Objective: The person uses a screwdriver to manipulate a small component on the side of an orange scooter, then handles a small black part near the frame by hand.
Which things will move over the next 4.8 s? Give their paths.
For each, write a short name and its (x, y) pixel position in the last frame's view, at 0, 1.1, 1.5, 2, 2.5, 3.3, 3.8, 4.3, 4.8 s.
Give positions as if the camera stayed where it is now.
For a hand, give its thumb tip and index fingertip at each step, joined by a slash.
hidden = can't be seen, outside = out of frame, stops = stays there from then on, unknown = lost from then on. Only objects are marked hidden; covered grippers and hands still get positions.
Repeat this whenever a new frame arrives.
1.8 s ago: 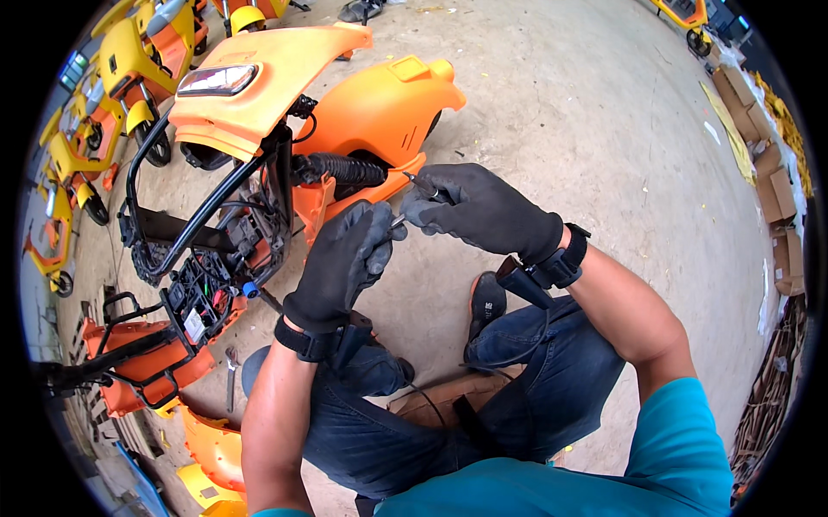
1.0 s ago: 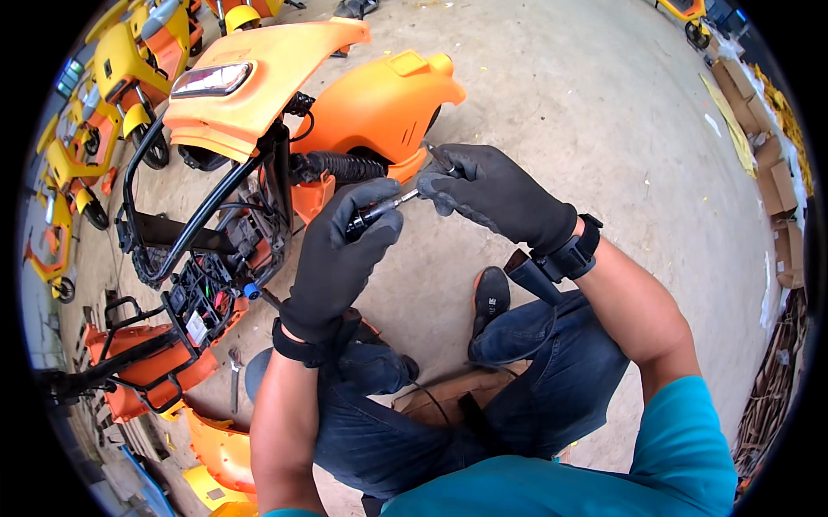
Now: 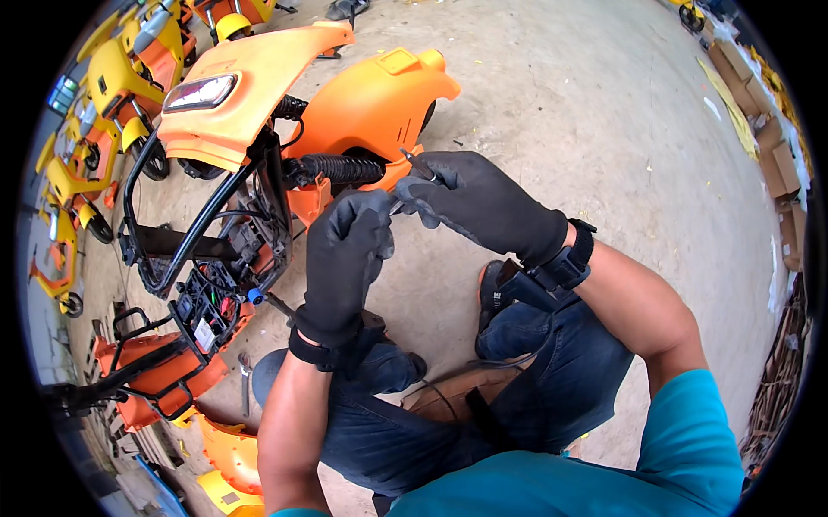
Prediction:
short black bit driver with metal tip: (391, 209) (385, 225) (404, 187) (405, 195) (392, 190) (385, 192) (403, 176) (402, 202) (404, 193)
thin silver and black screwdriver shaft: (423, 169) (448, 153) (459, 146) (451, 155) (431, 173) (421, 178) (441, 151) (453, 150) (457, 132)
left hand: (376, 201)/(389, 213) (366, 202)/(388, 191) (391, 208)/(414, 205) (416, 228)/(428, 216) (408, 238)/(421, 223) (411, 235)/(352, 164) (419, 218)/(416, 194) (414, 225)/(405, 194) (408, 217)/(406, 193)
right hand: (408, 186)/(416, 206) (407, 239)/(390, 195) (418, 181)/(411, 169) (413, 193)/(406, 180) (403, 220)/(393, 185) (397, 220)/(386, 195) (408, 191)/(411, 179) (423, 173)/(414, 166) (431, 159)/(425, 158)

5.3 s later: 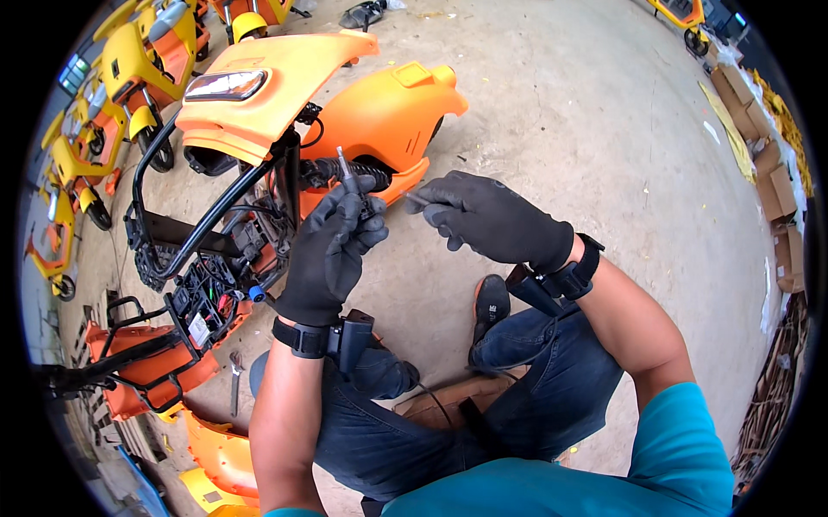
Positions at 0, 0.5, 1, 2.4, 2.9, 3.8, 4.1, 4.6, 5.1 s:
short black bit driver with metal tip: (356, 194) (364, 207) (378, 212) (383, 245) (360, 238) (355, 237) (358, 237) (367, 232) (364, 234)
thin silver and black screwdriver shaft: (422, 200) (410, 222) (416, 230) (410, 237) (397, 237) (394, 237) (401, 230) (411, 228) (411, 230)
left hand: (348, 197)/(370, 182) (365, 211)/(375, 197) (382, 222)/(384, 209) (380, 243)/(385, 241) (360, 237)/(364, 238) (353, 235)/(359, 234) (354, 235)/(362, 233) (361, 230)/(370, 226) (361, 234)/(366, 226)
right hand: (432, 213)/(420, 208) (440, 235)/(426, 221) (444, 234)/(437, 224) (419, 234)/(421, 226) (409, 241)/(405, 231) (403, 241)/(404, 232) (412, 229)/(416, 225) (420, 239)/(413, 242) (418, 239)/(410, 246)

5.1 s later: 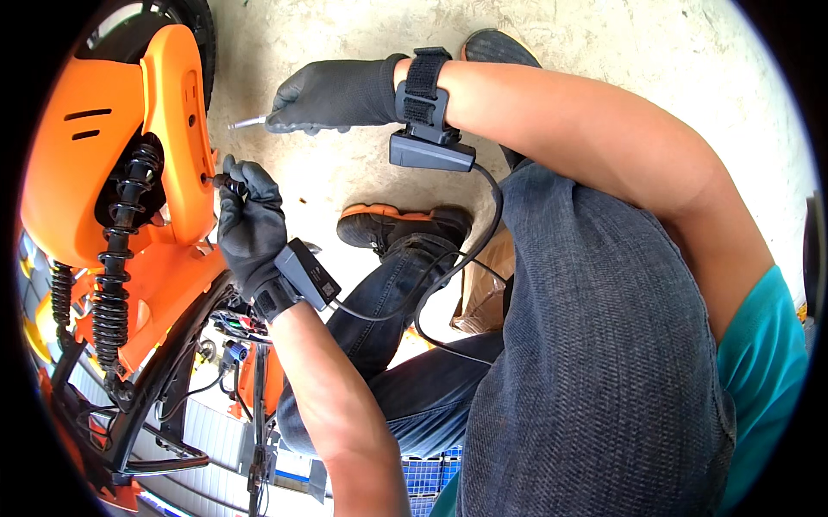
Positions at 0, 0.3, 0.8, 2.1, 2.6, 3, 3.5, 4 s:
thin silver and black screwdriver shaft: (255, 121) (248, 127) (250, 142) (243, 142) (240, 139) (237, 144) (238, 141) (241, 134)
left hand: (225, 194)/(222, 172) (220, 195)/(216, 173) (231, 191)/(232, 169) (224, 180)/(235, 162) (230, 182)/(234, 158) (224, 185)/(233, 163) (235, 177)/(236, 162) (245, 181)/(234, 161)
right hand: (275, 123)/(286, 129) (257, 142)/(276, 152) (252, 173)/(277, 173) (250, 177)/(274, 171) (250, 188)/(271, 167) (247, 189)/(266, 174) (240, 173)/(260, 184) (243, 181)/(261, 173)

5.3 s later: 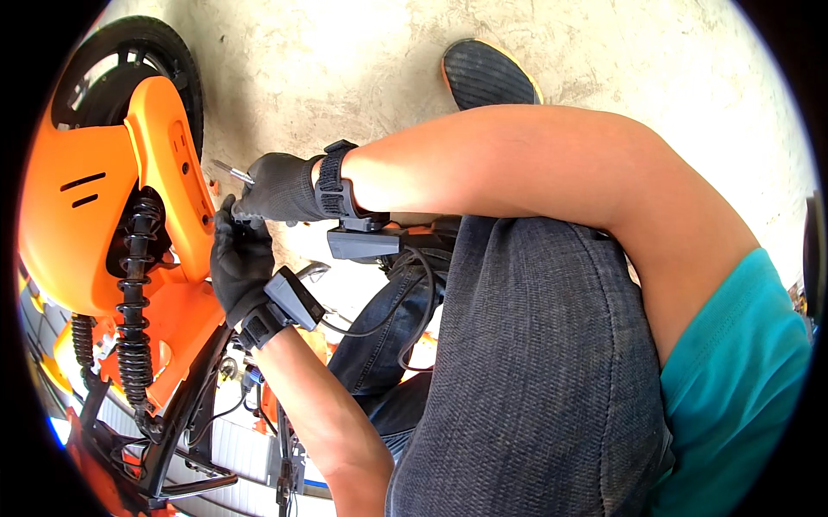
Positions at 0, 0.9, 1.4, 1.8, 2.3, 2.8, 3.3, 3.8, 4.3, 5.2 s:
short black bit driver with metal tip: (238, 220) (243, 224) (247, 218) (256, 222) (251, 217) (250, 219) stops
thin silver and black screwdriver shaft: (239, 174) (238, 199) (243, 195) (244, 183) (274, 187) (266, 191) (267, 179) (266, 168) (261, 166) hidden
left hand: (220, 219)/(231, 197) (225, 224)/(234, 203) (235, 223)/(244, 205) (240, 215)/(249, 201) (229, 215)/(244, 203) (228, 213)/(244, 202) (229, 215)/(236, 202) (224, 218)/(239, 204) (226, 216)/(239, 205) (237, 222)/(241, 206)
right hand: (239, 216)/(260, 214) (240, 220)/(271, 227) (243, 222)/(247, 227) (240, 205)/(268, 206) (288, 176)/(288, 173) (280, 180)/(270, 181) (284, 157)/(277, 162) (260, 133)/(264, 135) (248, 120)/(255, 126) (229, 309)/(215, 313)

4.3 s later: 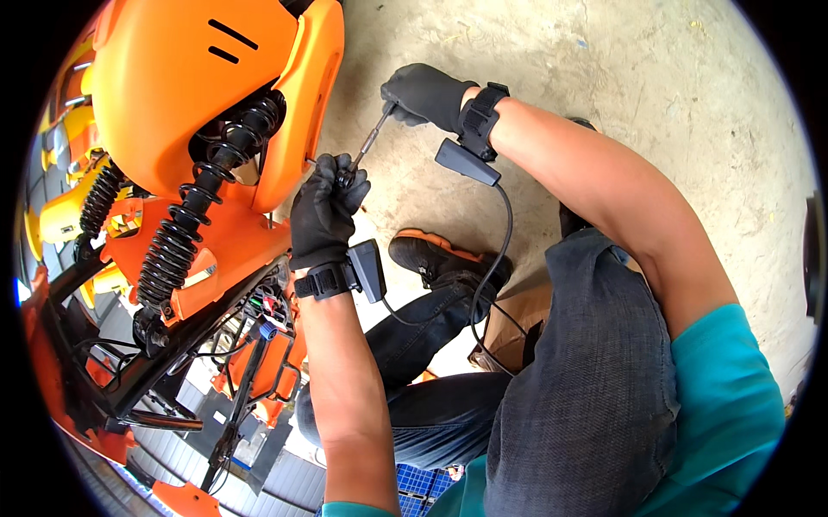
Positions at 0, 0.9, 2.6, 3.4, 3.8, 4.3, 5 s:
thin silver and black screwdriver shaft: (371, 137) hidden (376, 159) (383, 163) (381, 166) (376, 170) (367, 173)
left hand: (322, 163)/(337, 159) (332, 174)/(340, 161) (313, 166)/(334, 145) (309, 167)/(328, 148) (309, 167)/(326, 152) (313, 164)/(326, 152) (308, 169)/(316, 159)
right hand: (382, 90)/(382, 99) (305, 248)/(288, 245) (397, 133)/(393, 140) (400, 169)/(396, 162) (407, 169)/(406, 166) (404, 169)/(402, 170) (388, 177)/(386, 174)

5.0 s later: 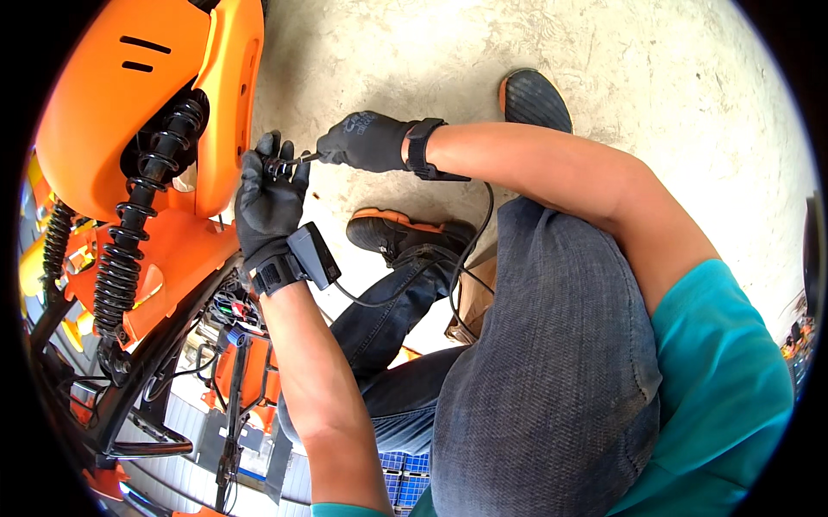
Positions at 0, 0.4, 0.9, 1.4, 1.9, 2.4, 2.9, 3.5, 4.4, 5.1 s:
thin silver and black screwdriver shaft: (309, 158) (307, 158) (283, 139) (245, 106) (316, 123) (318, 135) (309, 135) (267, 95) (315, 127) (298, 112)
right hand: (330, 159)/(329, 156) (324, 161)/(322, 157) (253, 140)/(253, 125) (217, 61)/(220, 71) (351, 82)/(345, 97) (347, 99)/(345, 110) (324, 97)/(329, 114) (266, 38)/(257, 58) (337, 95)/(331, 107) (299, 79)/(296, 84)

